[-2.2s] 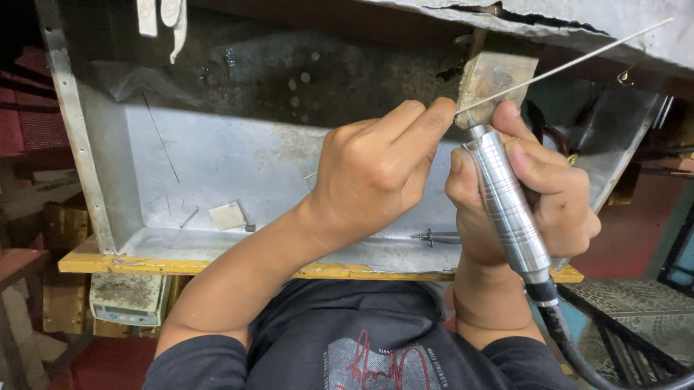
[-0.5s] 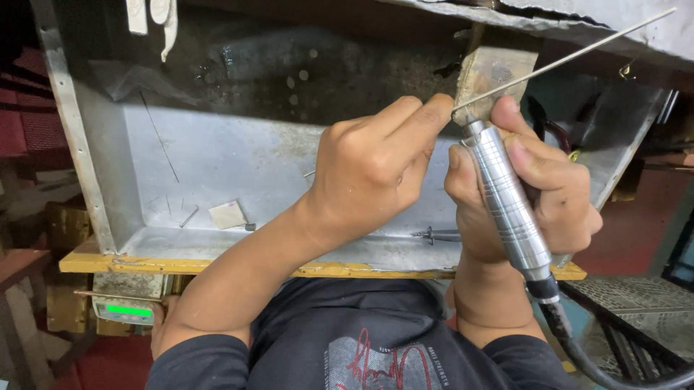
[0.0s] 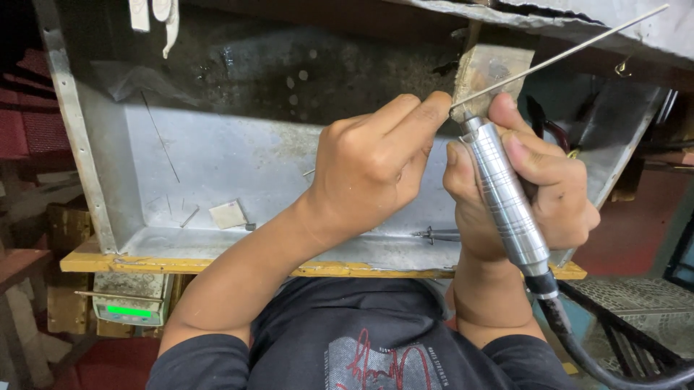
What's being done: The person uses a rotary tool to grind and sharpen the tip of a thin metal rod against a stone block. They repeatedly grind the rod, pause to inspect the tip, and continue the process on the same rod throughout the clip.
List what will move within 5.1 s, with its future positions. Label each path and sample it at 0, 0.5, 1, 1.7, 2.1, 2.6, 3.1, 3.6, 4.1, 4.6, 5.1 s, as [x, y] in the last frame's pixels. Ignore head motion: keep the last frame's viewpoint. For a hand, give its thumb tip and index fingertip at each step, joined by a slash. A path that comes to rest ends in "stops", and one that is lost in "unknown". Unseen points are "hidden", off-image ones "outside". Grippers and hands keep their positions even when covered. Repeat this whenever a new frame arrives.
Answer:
thin flat metal rod: [493, 88] [494, 80] [501, 80] stops
left hand: [407, 126]/[444, 105] [440, 122]/[451, 116] [437, 119]/[449, 114] [431, 118]/[446, 108] [414, 120]/[446, 109] [410, 124]/[446, 105] [428, 118]/[448, 107] [411, 124]/[446, 107] stops
right hand: [452, 137]/[511, 155] [459, 150]/[516, 155] [458, 147]/[513, 158] [460, 139]/[513, 160] [456, 140]/[510, 156] [463, 125]/[511, 155] [461, 137]/[512, 158] [466, 129]/[514, 157] [464, 136]/[513, 157] [457, 139]/[513, 156] [457, 132]/[514, 153]

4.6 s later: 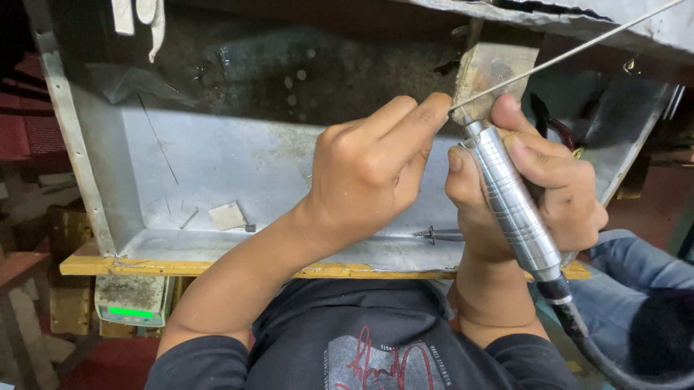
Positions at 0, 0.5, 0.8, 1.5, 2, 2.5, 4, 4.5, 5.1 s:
right hand: [457, 141]/[515, 158] [456, 133]/[515, 155] [453, 133]/[514, 154] [466, 127]/[515, 159] [458, 132]/[515, 157] [464, 135]/[516, 157] [465, 122]/[515, 157] [457, 146]/[520, 156] [466, 125]/[516, 156]

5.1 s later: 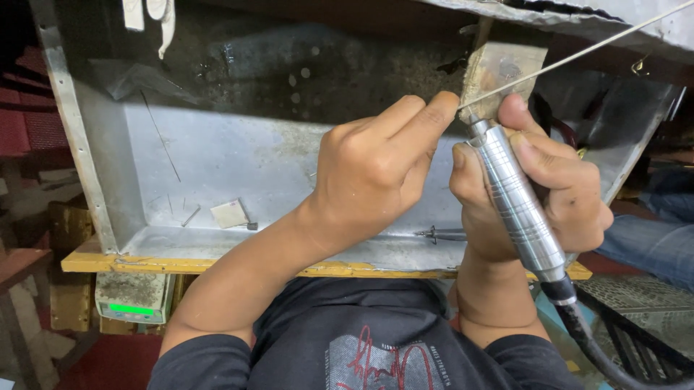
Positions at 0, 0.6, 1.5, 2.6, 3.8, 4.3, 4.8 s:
thin flat metal rod: [515, 82] [514, 81] [511, 81] [515, 83] [446, 65] [439, 95] [502, 149]
silver rotary tool handpiece: [518, 198] [523, 201] [514, 197] [519, 199] [610, 199] [565, 179] [539, 197]
left hand: [416, 129]/[451, 102] [426, 121]/[453, 105] [416, 126]/[453, 105] [417, 124]/[452, 102] [387, 118]/[401, 92] [393, 128]/[418, 107] [449, 175]/[465, 168]
right hand: [472, 125]/[522, 156] [460, 158]/[528, 160] [474, 117]/[520, 157] [473, 118]/[523, 156] [588, 133]/[585, 161] [565, 130]/[537, 151] [558, 173]/[523, 154]

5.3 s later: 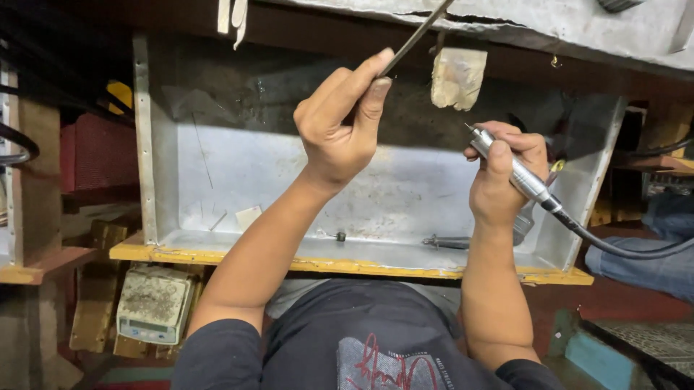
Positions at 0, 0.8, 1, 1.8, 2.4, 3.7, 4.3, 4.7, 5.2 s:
thin flat metal rod: [399, 55] [394, 68] [393, 63] [393, 62] [423, 74] [464, 66] [461, 69] [466, 69] [469, 73]
silver rotary tool handpiece: [512, 167] outside outside outside outside [474, 152] stops
left hand: [382, 81]/[382, 57] [390, 79]/[390, 64] [384, 77]/[385, 64] [383, 76]/[386, 61] [406, 87]/[418, 76] [423, 100]/[433, 94] [422, 103]/[431, 96] [419, 103]/[429, 97] [409, 110]/[429, 95]
right hand: [498, 144]/[505, 143] outside outside outside outside [437, 130]/[473, 117] [433, 130]/[474, 119] [436, 126]/[475, 122] [443, 110]/[473, 125]

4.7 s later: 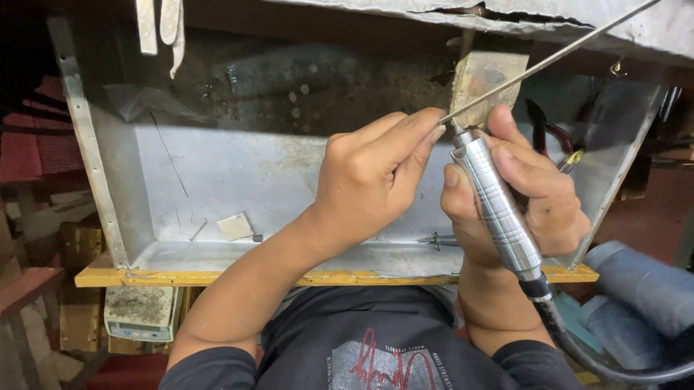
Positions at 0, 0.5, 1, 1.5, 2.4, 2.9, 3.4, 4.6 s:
thin flat metal rod: [496, 90] [497, 91] [493, 93] [490, 90] [490, 90] [482, 83] [508, 74] [515, 77]
silver rotary tool handpiece: [497, 205] [497, 201] [503, 206] [495, 201] [497, 199] [524, 206] [516, 197] [509, 194]
left hand: [429, 131]/[443, 123] [415, 133]/[442, 117] [423, 131]/[440, 123] [411, 131]/[439, 120] [415, 128]/[437, 121] [428, 127]/[438, 105] [439, 114]/[433, 135] [411, 119]/[432, 122]
right hand: [451, 165]/[502, 162] [460, 137]/[497, 160] [451, 168]/[501, 161] [446, 150]/[497, 159] [444, 152]/[496, 156] [477, 172]/[521, 159] [465, 162]/[515, 147] [464, 125]/[511, 148]

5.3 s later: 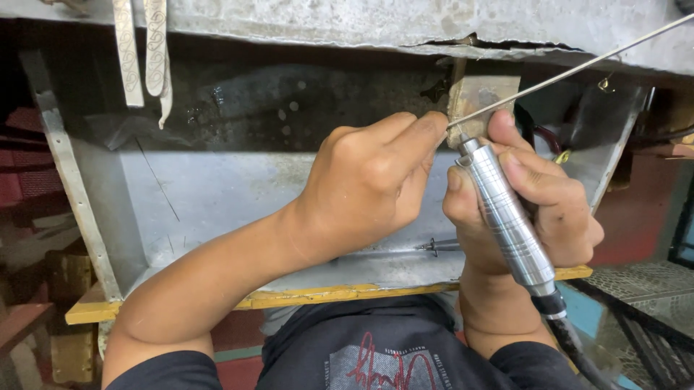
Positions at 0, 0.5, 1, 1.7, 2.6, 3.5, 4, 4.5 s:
right hand: [456, 159]/[509, 169] [454, 154]/[508, 169] [472, 143]/[509, 170] [453, 163]/[510, 166] [456, 153]/[507, 170] [466, 151]/[508, 170] [474, 137]/[509, 170] [470, 146]/[508, 173]

